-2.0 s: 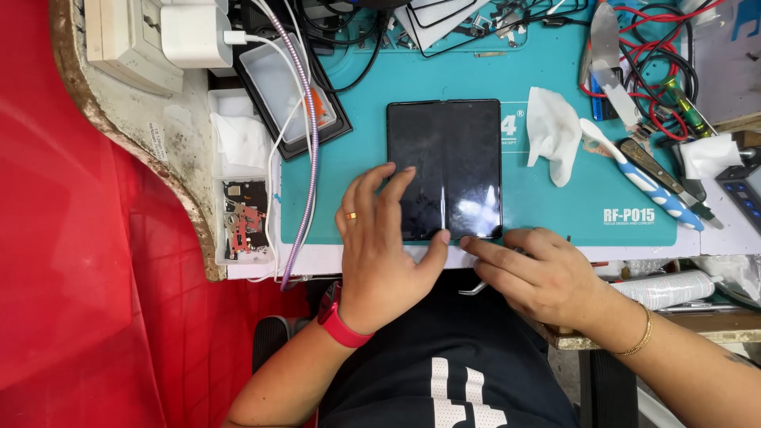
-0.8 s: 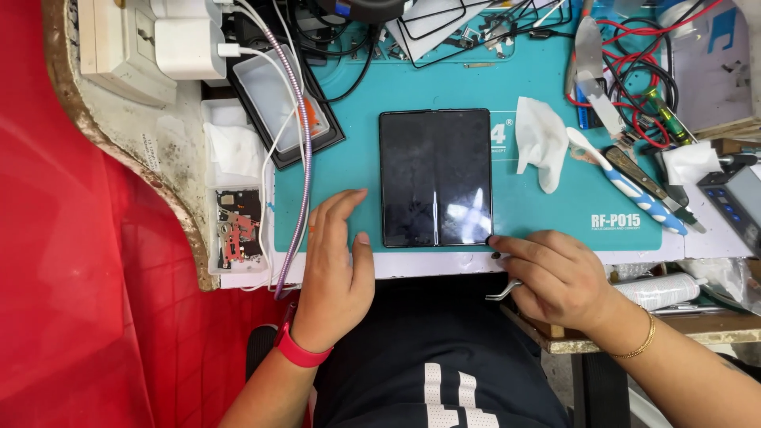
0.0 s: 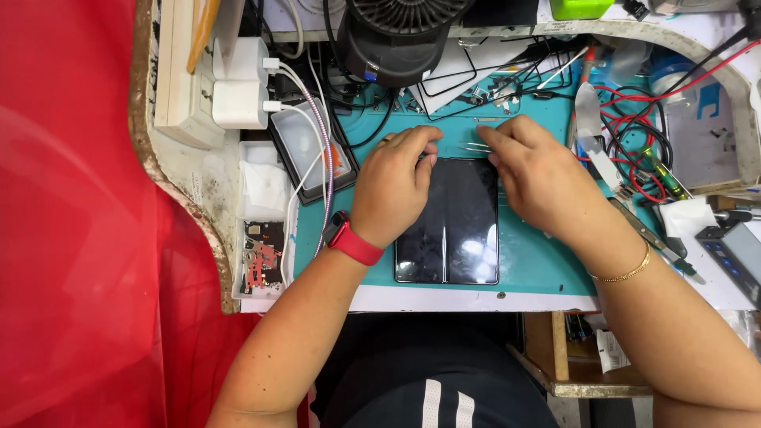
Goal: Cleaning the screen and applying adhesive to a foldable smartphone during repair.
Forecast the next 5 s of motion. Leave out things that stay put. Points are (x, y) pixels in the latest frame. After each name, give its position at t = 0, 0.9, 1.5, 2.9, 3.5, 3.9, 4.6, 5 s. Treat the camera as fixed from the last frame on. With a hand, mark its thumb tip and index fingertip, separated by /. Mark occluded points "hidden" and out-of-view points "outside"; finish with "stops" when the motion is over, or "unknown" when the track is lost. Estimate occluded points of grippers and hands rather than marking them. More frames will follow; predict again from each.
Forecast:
curved metal tweezers: (483, 147) (464, 158) (463, 157) (546, 133) stops
left hand: (428, 156)/(441, 138) (432, 157)/(443, 133) (431, 157)/(441, 131) (386, 157)/(402, 123) (394, 158)/(407, 123) (394, 157)/(406, 122) (455, 162)/(465, 138) (455, 223)/(456, 182)
right hand: (494, 155)/(480, 136) (486, 157)/(473, 159) (485, 154)/(471, 157) (528, 177)/(498, 166) (503, 181)/(466, 159) (499, 168)/(462, 152) (670, 222)/(672, 231) outside

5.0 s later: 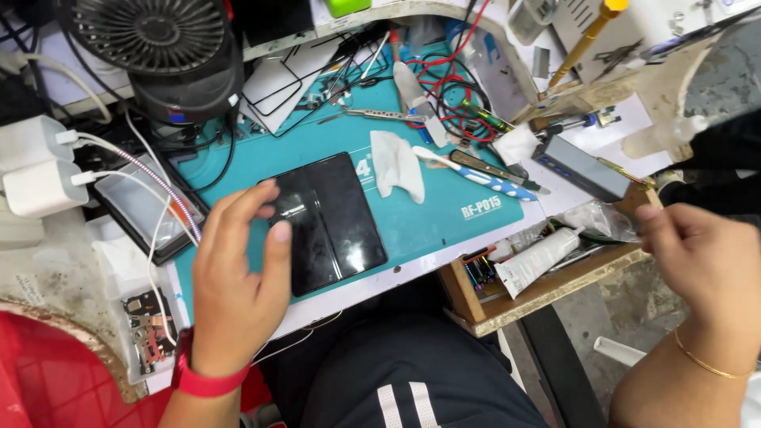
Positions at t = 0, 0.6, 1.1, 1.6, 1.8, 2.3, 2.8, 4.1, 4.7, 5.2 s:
white cleaning cloth: (585, 219) (585, 219) (585, 219) (585, 219) (585, 219) (581, 220) (585, 223) (542, 251) (426, 238) (450, 244)
white cleaning cloth: hidden hidden hidden hidden hidden hidden hidden (587, 244) (595, 248) (599, 229)
left hand: (278, 226)/(273, 189) (332, 303)/(328, 272) (323, 307)/(321, 276) (312, 310)/(311, 281) (307, 313)/(305, 284) (370, 316)/(373, 286) (345, 315)/(347, 286) (502, 244)/(503, 248) (419, 226)/(425, 248) (441, 237)/(453, 244)
right hand: (648, 208)/(644, 240) (591, 221)/(579, 220) (601, 216)/(596, 221) (608, 214)/(604, 223) (626, 221)/(621, 226) (604, 208)/(606, 227) (603, 212)/(620, 232) (615, 231)/(618, 225) (637, 227)/(633, 262) (606, 246)/(601, 243)

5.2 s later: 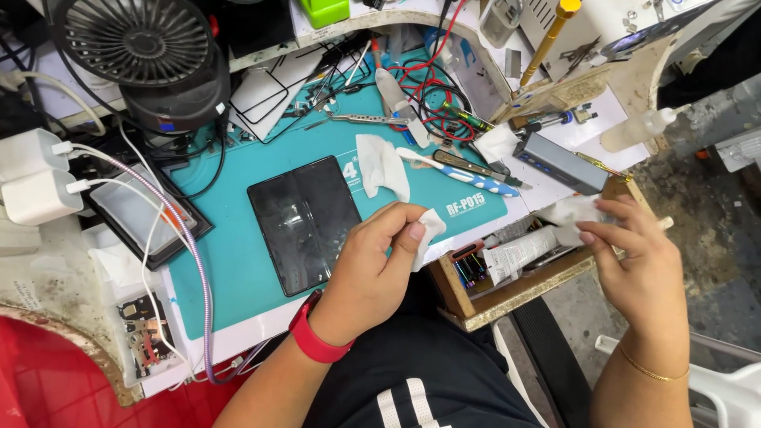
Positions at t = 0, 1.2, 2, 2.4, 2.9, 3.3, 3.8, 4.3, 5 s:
white cleaning cloth: (428, 232) (525, 255) (499, 287) (550, 255) (735, 215) (565, 205) (373, 194) (330, 187) (313, 224)
white cleaning cloth: (573, 214) (564, 212) (528, 246) stops
needle-tip squeeze bottle: (635, 131) (635, 131) (635, 131) (635, 131) (662, 109) (681, 146) (255, 272) (240, 278) (218, 293)
left hand: (418, 224)/(431, 232) (508, 270)/(530, 260) (502, 246)/(520, 257) (552, 246)/(539, 221) (660, 158)/(655, 105) (676, 160)/(691, 106) (254, 297)/(239, 261) (219, 300)/(214, 269) (200, 321)/(185, 287)
right hand: (586, 234)/(581, 231) (544, 253)/(531, 224) (505, 290)/(497, 280) (565, 262)/(550, 247) (741, 216)/(744, 209) (697, 227)/(712, 231) (384, 197)/(370, 197) (352, 204)/(329, 200) (339, 220)/(308, 219)

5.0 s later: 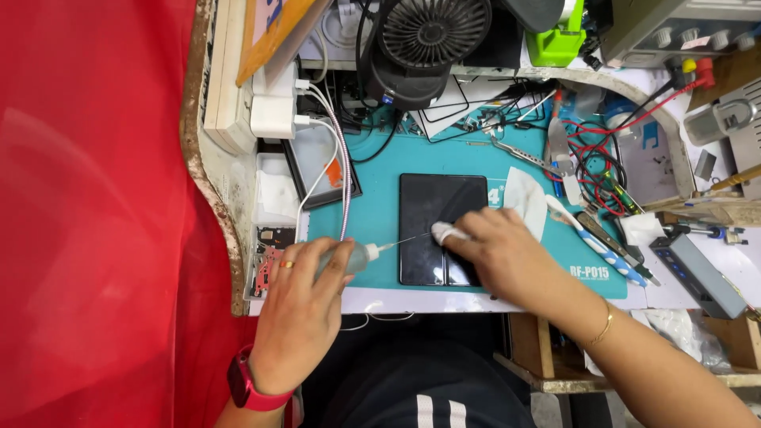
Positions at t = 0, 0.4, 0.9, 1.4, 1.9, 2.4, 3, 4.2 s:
white cleaning cloth: (445, 233) (452, 200) (415, 199) (423, 210) (404, 189) (399, 217) (399, 260) (490, 268)
needle-tip squeeze bottle: (351, 258) (326, 269) (315, 281) (318, 283) (319, 286) (320, 291) (316, 292) (369, 290)
left hand: (343, 277)/(351, 244) (317, 285)/(321, 252) (303, 300)/(309, 266) (310, 299)/(314, 266) (319, 302)/(313, 272) (319, 307)/(312, 274) (318, 309)/(309, 278) (378, 307)/(368, 265)
right hand: (474, 240)/(445, 227) (474, 225)/(444, 208) (443, 214)/(413, 201) (454, 229)/(422, 216) (437, 207)/(400, 196) (426, 226)/(392, 222) (424, 267)/(393, 268) (504, 268)/(484, 253)

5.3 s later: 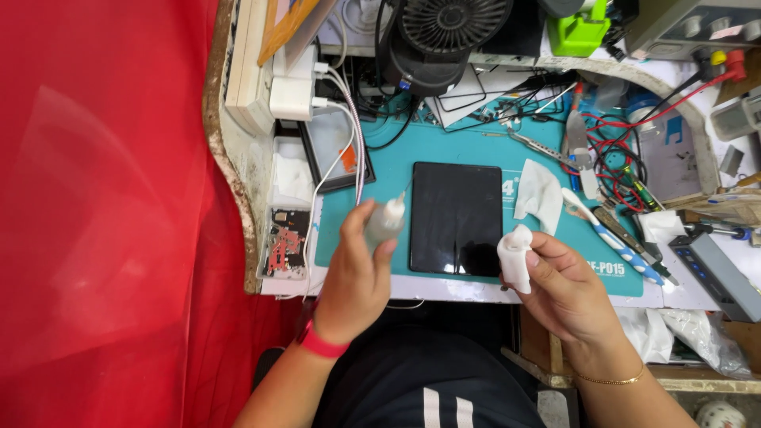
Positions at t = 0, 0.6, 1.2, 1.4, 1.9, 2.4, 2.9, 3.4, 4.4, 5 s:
white cleaning cloth: (515, 258) (447, 278) (436, 273) (415, 274) (463, 282) (476, 280) (470, 280) (505, 278) (506, 218) (506, 219)
needle-tip squeeze bottle: (384, 224) (379, 201) stops
left hand: (388, 239)/(373, 203) (387, 243)/(390, 219) (399, 252)/(424, 225) (402, 253)/(424, 224) (398, 257)/(425, 227) (435, 257)/(460, 221) (433, 256)/(459, 218) (469, 263)/(463, 210) stops
right hand: (526, 258)/(508, 242) (457, 279)/(450, 279) (442, 288)/(443, 285) (428, 289)/(431, 286) (476, 297)/(463, 284) (487, 295)/(473, 287) (485, 298)/(471, 284) (517, 298)/(500, 280) (517, 255)/(497, 221) (514, 250)/(500, 212)

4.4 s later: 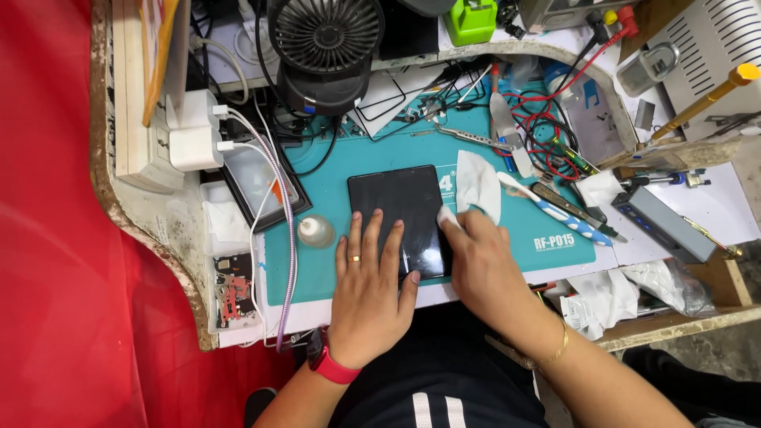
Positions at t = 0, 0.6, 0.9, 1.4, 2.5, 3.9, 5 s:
white cleaning cloth: (446, 218) (446, 218) (435, 176) (428, 164) (410, 168) (351, 178) (503, 268)
left hand: (415, 272)/(401, 223) (414, 269)/(400, 220) (414, 268)/(398, 221) (411, 267)/(395, 220) (408, 270)/(392, 223) (389, 288)/(389, 233) (475, 255)/(479, 247)
right hand: (464, 252)/(439, 223) (460, 248)/(439, 213) (451, 210)/(430, 177) (427, 170)/(421, 166) (400, 168)/(404, 165) (343, 172)/(347, 172) (525, 262)/(522, 229)

